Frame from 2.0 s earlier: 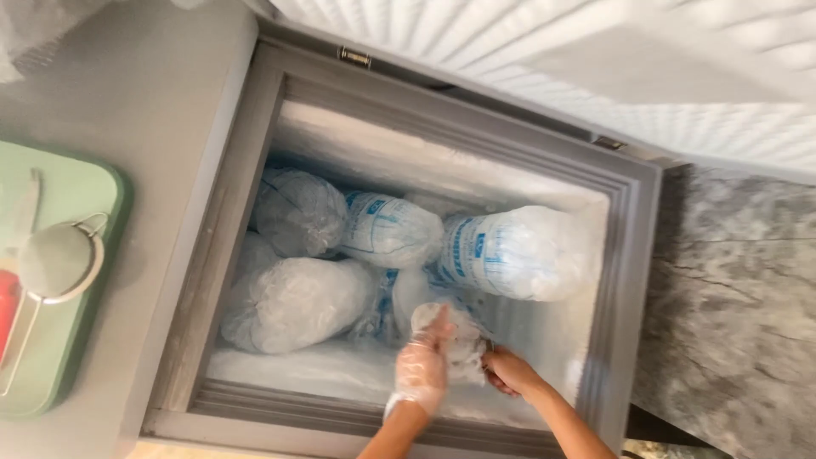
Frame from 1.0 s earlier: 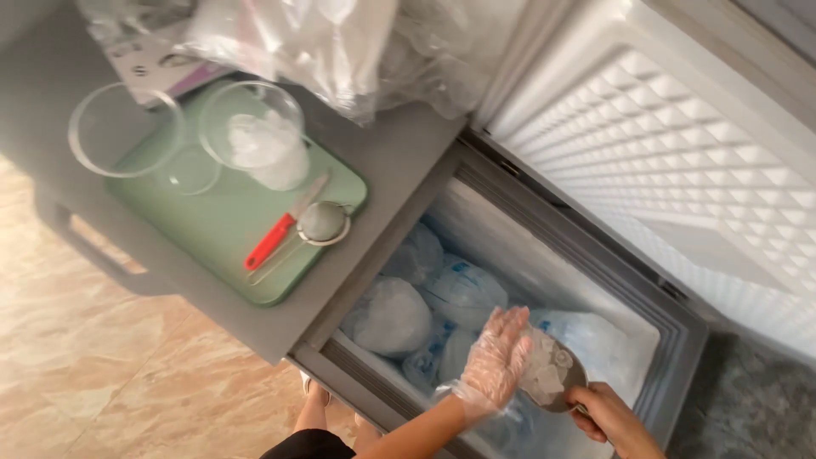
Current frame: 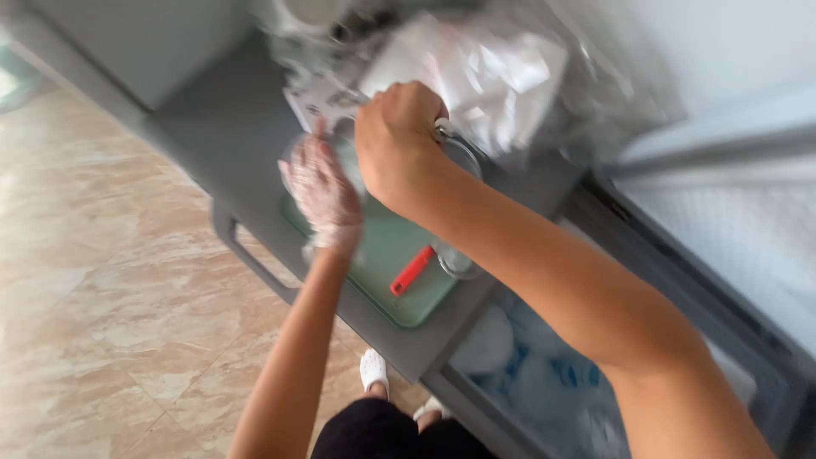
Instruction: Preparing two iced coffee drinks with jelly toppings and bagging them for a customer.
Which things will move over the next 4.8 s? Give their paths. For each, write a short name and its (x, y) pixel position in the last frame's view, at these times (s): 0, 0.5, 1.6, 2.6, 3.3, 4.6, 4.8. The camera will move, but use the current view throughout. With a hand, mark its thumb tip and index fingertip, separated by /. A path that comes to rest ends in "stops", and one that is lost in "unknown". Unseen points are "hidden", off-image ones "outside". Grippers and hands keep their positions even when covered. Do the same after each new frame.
metal ice scoop: (352, 138) (695, 403) (555, 347) (567, 377) (574, 388) (605, 395) (587, 341)
opened clear plastic ice bag: (561, 398) (561, 398) (559, 332) (565, 337) (567, 340) (567, 366) (567, 366)
left hand: (323, 147)/(319, 120) (627, 347)/(617, 301) (598, 391)/(588, 400) (574, 350)/(573, 340) (574, 346)/(576, 342) (598, 358)/(604, 330) (579, 316)/(578, 288)
right hand: (406, 163)/(406, 153) (715, 426)/(732, 450) (553, 359)/(555, 367) (576, 398)/(574, 415) (588, 411)/(586, 426) (628, 421)/(631, 442) (613, 359)/(614, 384)

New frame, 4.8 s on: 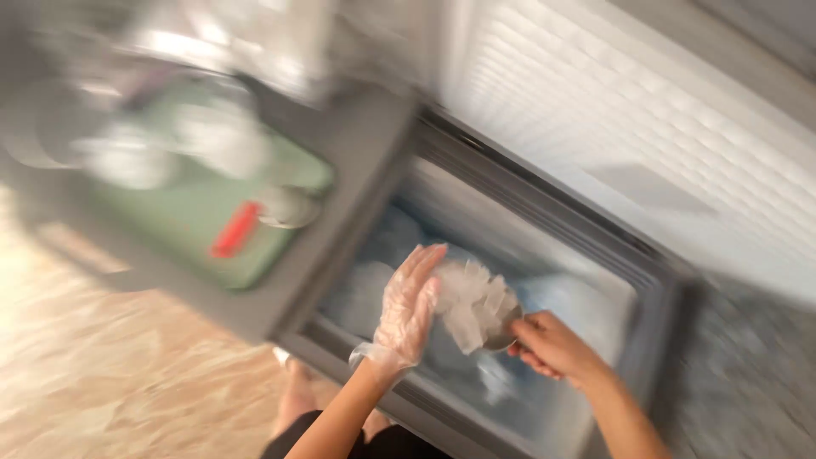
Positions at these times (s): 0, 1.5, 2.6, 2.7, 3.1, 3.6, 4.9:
metal ice scoop: (485, 312) (498, 306) (493, 319) (493, 324) (503, 329) (543, 369) (321, 146)
opened clear plastic ice bag: (477, 367) (477, 367) (483, 310) (484, 314) (481, 309) (484, 329) (450, 336)
left hand: (434, 283)/(438, 252) (402, 226)/(408, 214) (520, 356)/(523, 361) (521, 360)/(525, 364) (508, 316)/(510, 314) (518, 328)/(517, 310) (248, 133)/(262, 113)
right hand: (512, 326)/(518, 354) (531, 332)/(554, 361) (490, 329)/(489, 337) (490, 332)/(488, 341) (514, 354)/(509, 367) (560, 396)/(554, 413) (361, 152)/(372, 184)

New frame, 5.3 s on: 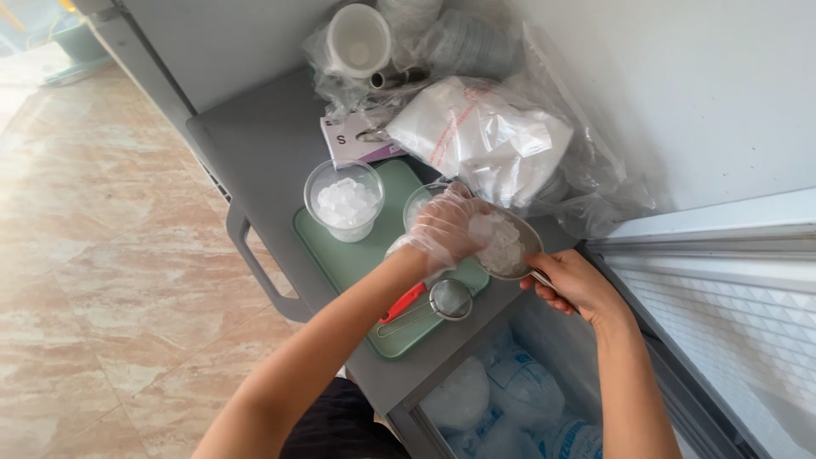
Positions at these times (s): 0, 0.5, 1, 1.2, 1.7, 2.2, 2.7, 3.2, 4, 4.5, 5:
metal ice scoop: (509, 247) (491, 235) (360, 160) (363, 157) (601, 398) outside outside outside hidden hidden hidden
gray chest freezer lid: (733, 306) (733, 306) (733, 306) (733, 306) (733, 306) (733, 306) outside outside (567, 431) (546, 424) (546, 424)
left hand: (484, 245)/(485, 211) (415, 195)/(431, 179) (332, 179)/(342, 164) (326, 175)/(337, 166) (550, 360)/(559, 352) outside/(526, 453) outside outside outside (105, 366)/(115, 316) outside
right hand: (531, 255)/(528, 290) (527, 242)/(528, 278) (386, 163)/(390, 158) (401, 175)/(402, 172) (617, 422)/outside outside outside outside outside (156, 386)/(132, 344) outside

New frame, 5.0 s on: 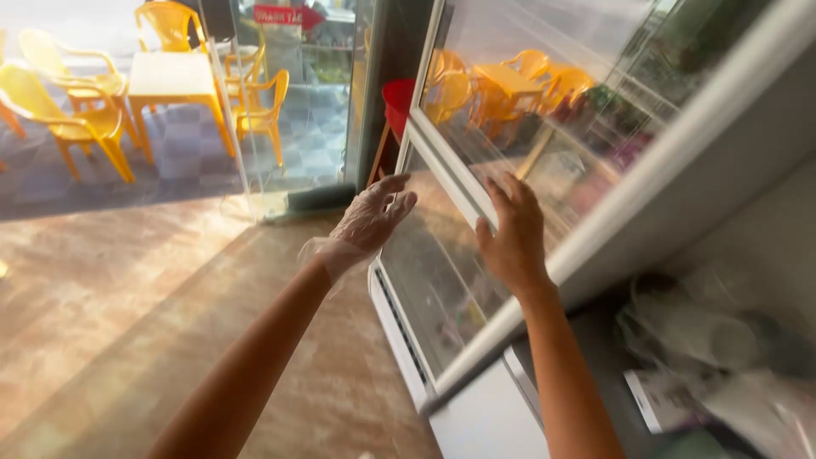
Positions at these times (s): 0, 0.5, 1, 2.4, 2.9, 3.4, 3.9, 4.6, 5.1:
upper glass fridge door: (574, 115) (579, 146) (542, 82) (408, 98) (537, 12) stops
frosted glass with a spoon in it: hidden hidden hidden hidden (579, 40) (570, 9) outside outside (540, 8)
clear plastic measuring jug: hidden (690, 96) (690, 96) (690, 96) (690, 96) (652, 86) (626, 62) (658, 40) (617, 12)
left hand: (415, 199)/(410, 178) (462, 46)/(457, 31) (463, 6)/(468, 12) (482, 59)/(502, 39) (561, 55)/(579, 41) (559, 31)/(571, 17) (551, 13)/outside (542, 12)/outside (523, 24)/(550, 9)
right hand: (481, 219)/(489, 179) (456, 94)/(465, 70) (440, 63)/(455, 2) (499, 62)/(511, 23) (577, 30)/(605, 48) (666, 31)/(721, 59) (587, 68)/(669, 49) (636, 73)/(733, 65) (615, 66)/(703, 56)

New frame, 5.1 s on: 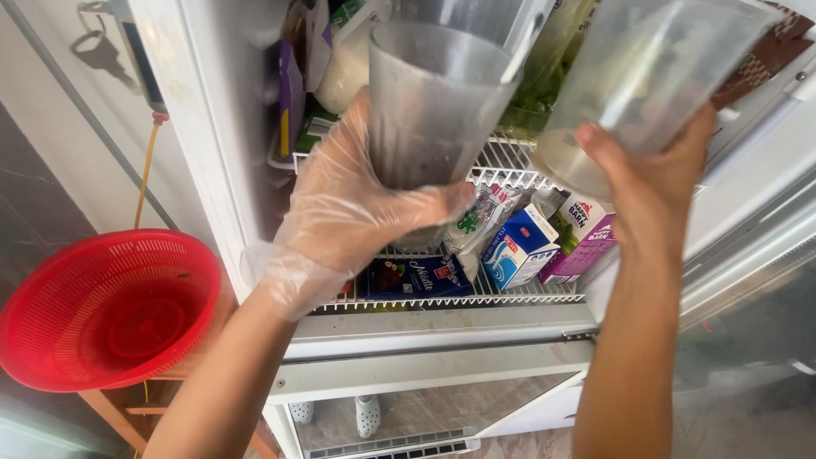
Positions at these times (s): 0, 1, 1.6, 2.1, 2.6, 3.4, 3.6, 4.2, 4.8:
frosted glass with a spoon in it: (433, 121) (357, 294) (374, 258) (414, 172) (468, 129) (475, 103) (464, 110) (455, 105) (472, 87)
clear plastic measuring jug: (644, 89) (419, 234) (410, 248) stops
clear pitcher with blue lid: (472, 19) (472, 19) (472, 19) (435, 31) (382, 24) outside stops
left hand: (470, 198)/(429, 101) (380, 343)/(357, 283) (406, 328)/(384, 253) (459, 242)/(426, 151) (495, 190)/(468, 110) (498, 182)/(450, 98) (495, 177)/(459, 102) (484, 178)/(435, 95) (499, 169)/(443, 82)
right hand: (570, 137)/(689, 86) (384, 267)/(449, 233) (533, 200)/(531, 185) outside outside outside outside outside outside

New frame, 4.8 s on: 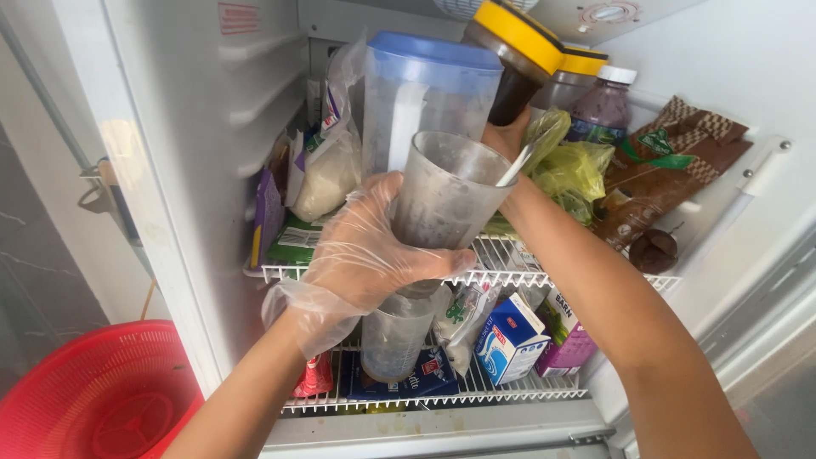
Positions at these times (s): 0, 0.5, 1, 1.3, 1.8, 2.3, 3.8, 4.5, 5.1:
upper glass fridge door: (771, 389) (771, 389) (771, 389) (771, 389) (771, 389) outside (619, 221) hidden hidden
frosted glass with a spoon in it: (447, 200) (452, 209) (526, 290) outside outside outside outside outside (731, 247)
coffee jug with yellow lid: (507, 70) (623, 135) outside outside outside hidden outside outside (765, 242)
left hand: (474, 270)/(427, 193) (478, 285)/(446, 202) (573, 379)/(498, 247) outside unknown
right hand: (468, 102)/(529, 78) (607, 100)/(709, 72) outside outside unknown

